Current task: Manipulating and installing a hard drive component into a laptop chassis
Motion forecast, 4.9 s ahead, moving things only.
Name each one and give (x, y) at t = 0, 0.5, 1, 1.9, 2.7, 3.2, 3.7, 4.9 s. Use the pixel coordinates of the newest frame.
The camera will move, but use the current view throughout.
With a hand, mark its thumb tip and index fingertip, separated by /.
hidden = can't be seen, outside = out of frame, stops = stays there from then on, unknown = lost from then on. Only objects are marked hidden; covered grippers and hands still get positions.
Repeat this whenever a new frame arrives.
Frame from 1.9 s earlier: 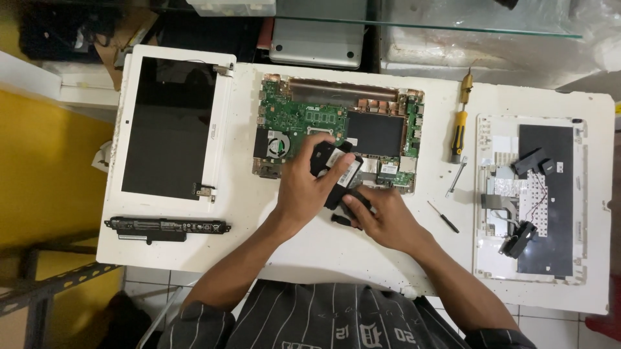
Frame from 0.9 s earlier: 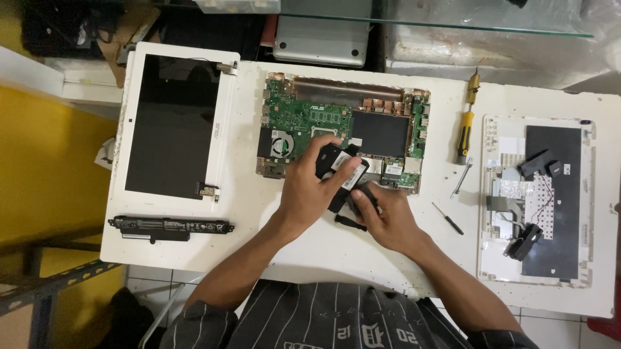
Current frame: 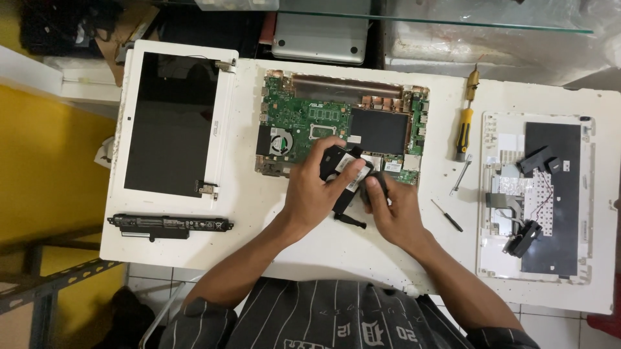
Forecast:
small dark gray pad: (376, 186) (365, 197) (371, 199) (372, 205) (368, 204) (366, 210) stops
right hand: (368, 178)/(363, 204) (353, 192)/(359, 214) (357, 197)/(366, 213) (355, 199)/(369, 218) (354, 199)/(365, 217) (348, 206)/(362, 224) (356, 205)/(368, 219) (351, 205)/(368, 219)

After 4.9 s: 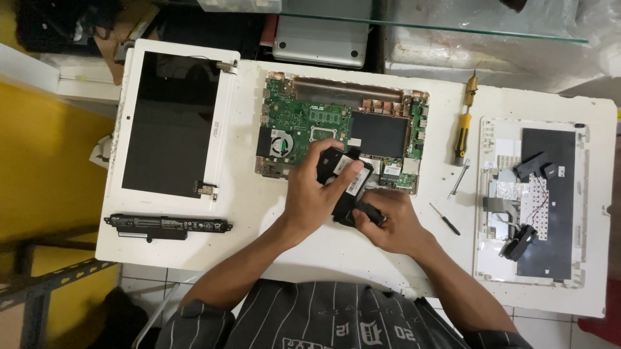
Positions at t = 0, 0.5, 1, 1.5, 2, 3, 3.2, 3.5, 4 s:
small dark gray pad: (370, 213) (369, 213) (369, 212) (373, 209) (370, 210) (384, 191) (380, 198) (388, 193) (387, 196)
left hand: (359, 167)/(339, 147) (358, 164)/(338, 145) (361, 169)/(341, 149) (361, 168)/(342, 147) (358, 164)/(339, 144) (365, 171)/(347, 149) stops
right hand: (352, 208)/(369, 222) (352, 207)/(368, 223) (351, 207)/(368, 223) (353, 204)/(368, 218) (354, 205)/(366, 222) (369, 186)/(369, 209) (363, 193)/(367, 216) (373, 186)/(375, 211) (372, 185)/(379, 211)

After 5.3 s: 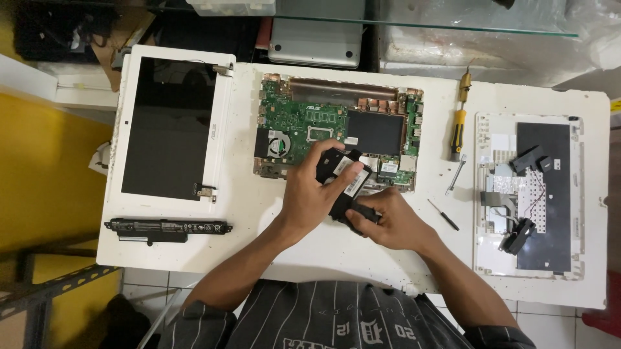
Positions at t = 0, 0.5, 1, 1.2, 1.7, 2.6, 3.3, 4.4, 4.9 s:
laptop hard drive with black cover and white label: (343, 181) (343, 182) (345, 181) (345, 181) (345, 181) (343, 184) (342, 183) (358, 182) (355, 181)
small dark gray pad: (364, 211) (371, 205) (378, 195) (370, 206) (369, 207) (386, 195) (383, 188) (401, 206) (379, 217)
left hand: (361, 165)/(343, 146) (359, 168)/(343, 148) (362, 170)/(346, 150) (363, 167)/(345, 149) (363, 169)/(345, 151) (361, 172)/(343, 153) (357, 172)/(340, 152) (365, 191)/(355, 152) (339, 156)/(348, 137)
right hand: (346, 213)/(362, 232) (350, 207)/(365, 226) (361, 195)/(369, 218) (352, 209)/(365, 228) (349, 209)/(365, 228) (369, 193)/(375, 216) (368, 190)/(369, 186) (384, 191)/(389, 191) (374, 199)/(372, 199)

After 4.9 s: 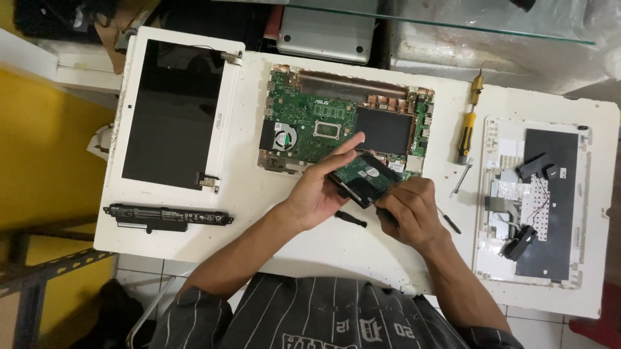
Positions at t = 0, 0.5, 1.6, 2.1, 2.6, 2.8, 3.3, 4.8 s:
laptop hard drive with black cover and white label: (364, 179) (352, 162) (348, 170) (342, 164) (343, 164) (344, 164) (349, 168) (358, 178)
small dark gray pad: (387, 217) (394, 195) (389, 181) (385, 187) (383, 186) (383, 187) (386, 185) (404, 179)
left hand: (350, 154)/(358, 135) (374, 169)/(364, 123) (364, 170)/(349, 147) (357, 158)/(343, 139) (358, 160)/(341, 138) (358, 161)/(342, 139) (364, 166)/(348, 143) (372, 179)/(361, 151)
right hand: (383, 199)/(380, 199) (377, 193)/(381, 186) (378, 175)/(376, 191) (369, 186)/(374, 199) (369, 183)/(372, 197) (367, 185)/(374, 198) (372, 183)/(380, 197) (397, 171)/(393, 186)

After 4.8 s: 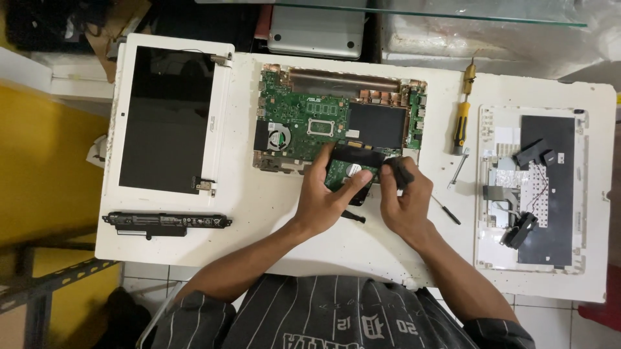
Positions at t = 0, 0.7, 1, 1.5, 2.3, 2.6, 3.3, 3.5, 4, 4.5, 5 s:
small dark gray pad: (400, 172) (399, 171) (403, 173) (395, 177) (396, 176) (396, 172) (400, 167) (389, 171) (389, 170) (399, 167) (387, 172)
right hand: (391, 164)/(389, 180) (389, 166)/(387, 178) (395, 167)/(389, 179) (384, 168)/(384, 177) (386, 167)/(387, 179) (385, 165)/(387, 177) (391, 161)/(389, 175) (381, 166)/(382, 180) (380, 165)/(371, 181) (388, 164)/(377, 187) (376, 170)/(369, 191)

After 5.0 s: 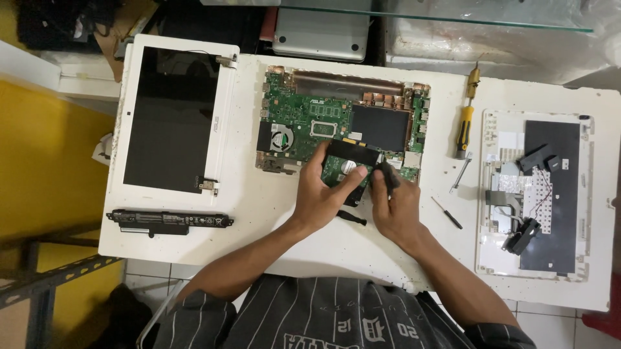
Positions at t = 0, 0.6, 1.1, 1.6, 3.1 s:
right hand: (377, 172)/(370, 193) (383, 169)/(374, 189) (381, 169)/(373, 189) (386, 169)/(378, 188) (384, 168)/(378, 182)

